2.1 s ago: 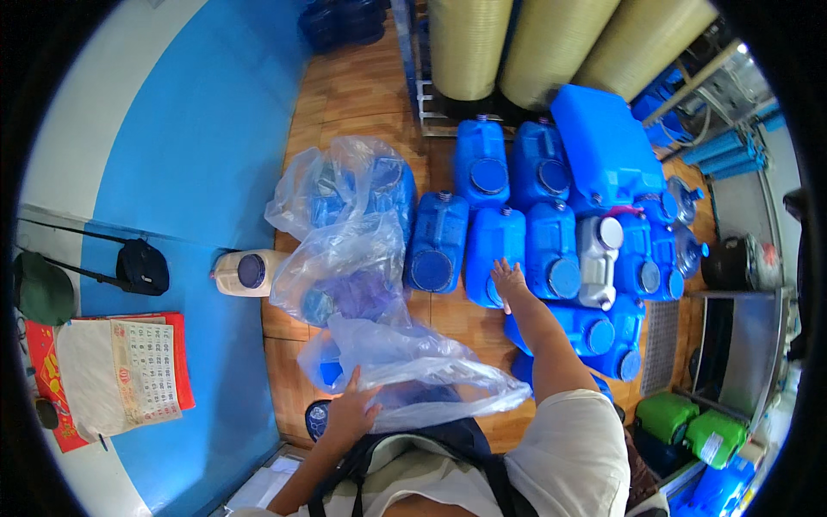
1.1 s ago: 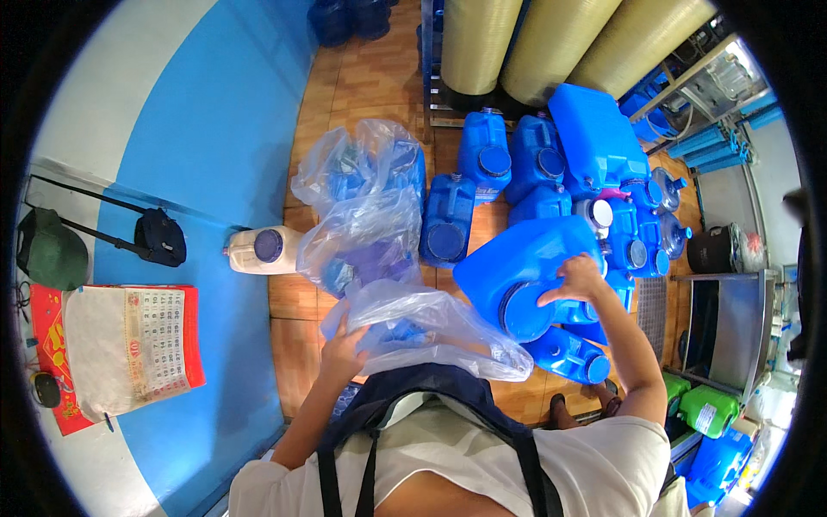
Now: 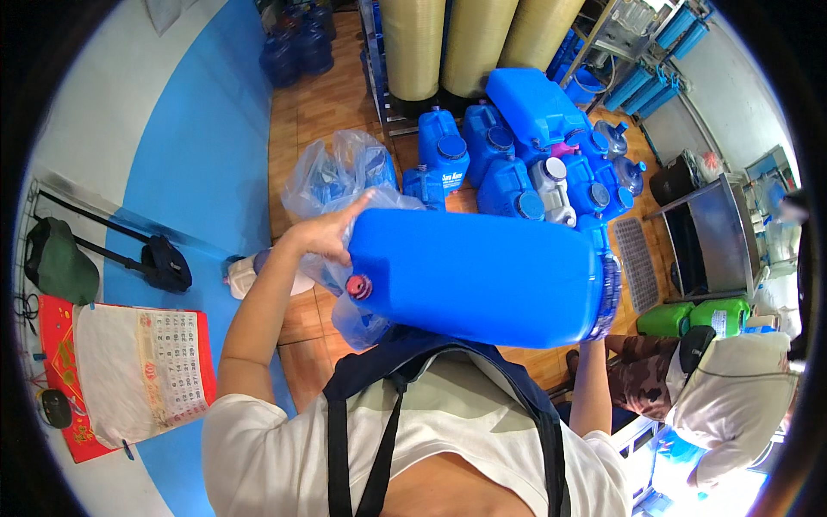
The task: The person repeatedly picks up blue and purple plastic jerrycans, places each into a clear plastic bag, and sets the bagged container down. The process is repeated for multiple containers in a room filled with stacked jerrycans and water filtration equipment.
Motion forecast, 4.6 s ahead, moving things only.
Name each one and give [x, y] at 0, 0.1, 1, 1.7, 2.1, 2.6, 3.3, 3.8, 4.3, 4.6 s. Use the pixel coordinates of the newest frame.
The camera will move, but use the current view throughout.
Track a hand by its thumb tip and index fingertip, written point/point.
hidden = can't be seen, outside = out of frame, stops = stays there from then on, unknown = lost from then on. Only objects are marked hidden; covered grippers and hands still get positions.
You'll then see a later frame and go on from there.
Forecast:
blue plastic jerrycan: [478, 278] [465, 282] [544, 260] [569, 283] [541, 308] [521, 324] [496, 313] [497, 315] [509, 300] [506, 275]
clear plastic bag: [355, 220] [345, 223] [472, 162] [518, 200] [495, 225] [483, 255] [428, 256] [452, 290] [511, 291] [516, 275]
left hand: [350, 264]/[373, 203] [355, 262]/[386, 206] [444, 277]/[437, 281] [531, 251]/[523, 246] [562, 230]/[558, 228] [554, 239]/[538, 233] [489, 251]/[490, 245] [424, 267]/[431, 273] [424, 255]/[435, 255] [452, 289]/[450, 299]
right hand: [604, 291]/[586, 281] [588, 304]/[571, 295] [635, 305]/[591, 316] [620, 346]/[579, 351] [597, 367]/[566, 367] [582, 389]/[567, 385] [564, 347]/[546, 345] [571, 354]/[563, 352] [629, 289]/[622, 288] [593, 232]/[588, 226]

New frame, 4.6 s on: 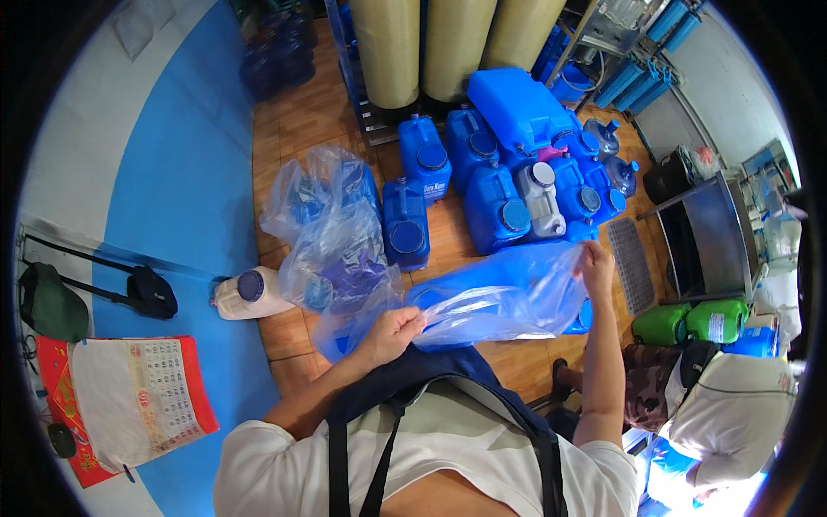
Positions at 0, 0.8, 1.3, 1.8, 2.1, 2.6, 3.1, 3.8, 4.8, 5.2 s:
blue plastic jerrycan: [488, 295] [456, 253] stops
clear plastic bag: [498, 297] [459, 243] [459, 221] stops
clear plastic bag: hidden hidden hidden hidden hidden hidden outside [426, 474] [440, 455] [449, 484]
left hand: [422, 322]/[421, 332] [452, 302]/[451, 303] [446, 289]/[451, 283] [394, 384]/[397, 378] [421, 432]/[427, 424] [417, 511]/[424, 504] outside/[425, 507] [425, 485]/[458, 480] [385, 394]/[412, 371] [448, 483]/[490, 441]
right hand: [580, 251]/[574, 245] [468, 174]/[464, 175] [490, 272]/[491, 272] [424, 477]/[425, 477] [424, 507]/[436, 508] [335, 516]/outside outside [463, 504]/[427, 481] [511, 512]/[530, 488] [480, 501]/[487, 485]

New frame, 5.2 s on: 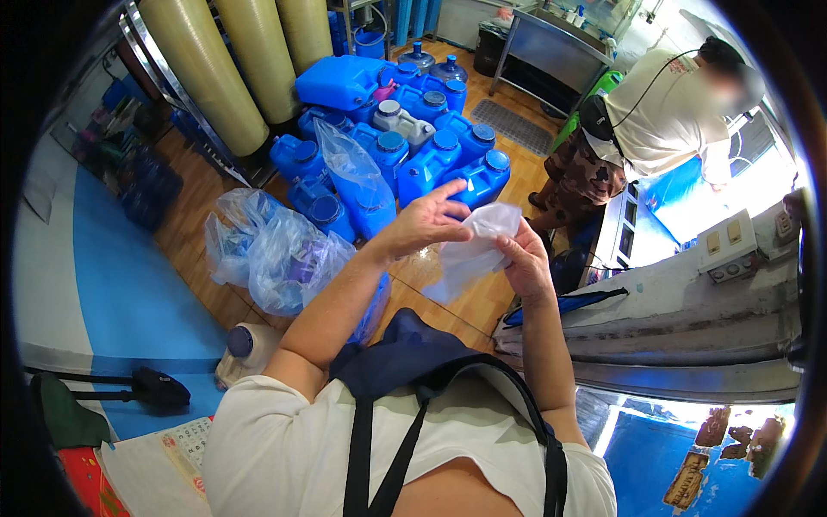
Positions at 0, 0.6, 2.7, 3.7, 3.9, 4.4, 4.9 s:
clear plastic bag: [472, 248] [440, 254] [420, 270] [451, 314] [429, 300] [420, 291] [436, 270]
left hand: [462, 234]/[461, 192] [450, 246]/[450, 236] [391, 240]/[398, 250] [386, 326]/[388, 328] [374, 266]/[378, 269] [372, 250]/[370, 249] [397, 256]/[394, 246]
right hand: [504, 231]/[495, 219] [451, 260]/[455, 253] [434, 303]/[437, 257] [551, 286]/[539, 289] [504, 314]/[499, 308] [501, 302]/[531, 246] [467, 237]/[461, 235]

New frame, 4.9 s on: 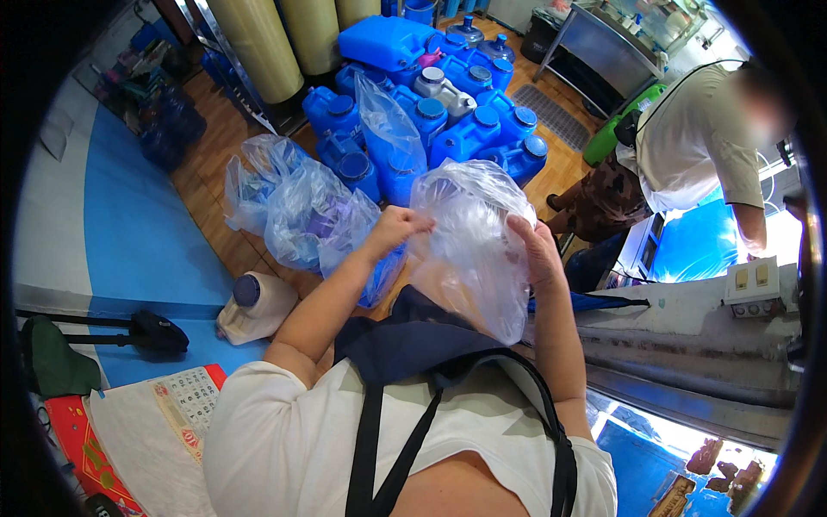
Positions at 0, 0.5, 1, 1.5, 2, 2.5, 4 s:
clear plastic bag: [472, 246] [455, 246] [465, 199] [436, 176] [433, 187] [435, 179] [420, 127]
left hand: [434, 225]/[430, 214] [375, 235]/[366, 222] [385, 180]/[392, 168] [363, 205]/[364, 149] [364, 181]/[377, 137] [342, 166]/[358, 136] [351, 158]/[335, 132]
right hand: [512, 219]/[503, 215] [541, 204]/[525, 197] [545, 201]/[549, 175] [494, 179]/[498, 153] [505, 185]/[506, 176] [516, 178]/[520, 179] [494, 114]/[490, 103]

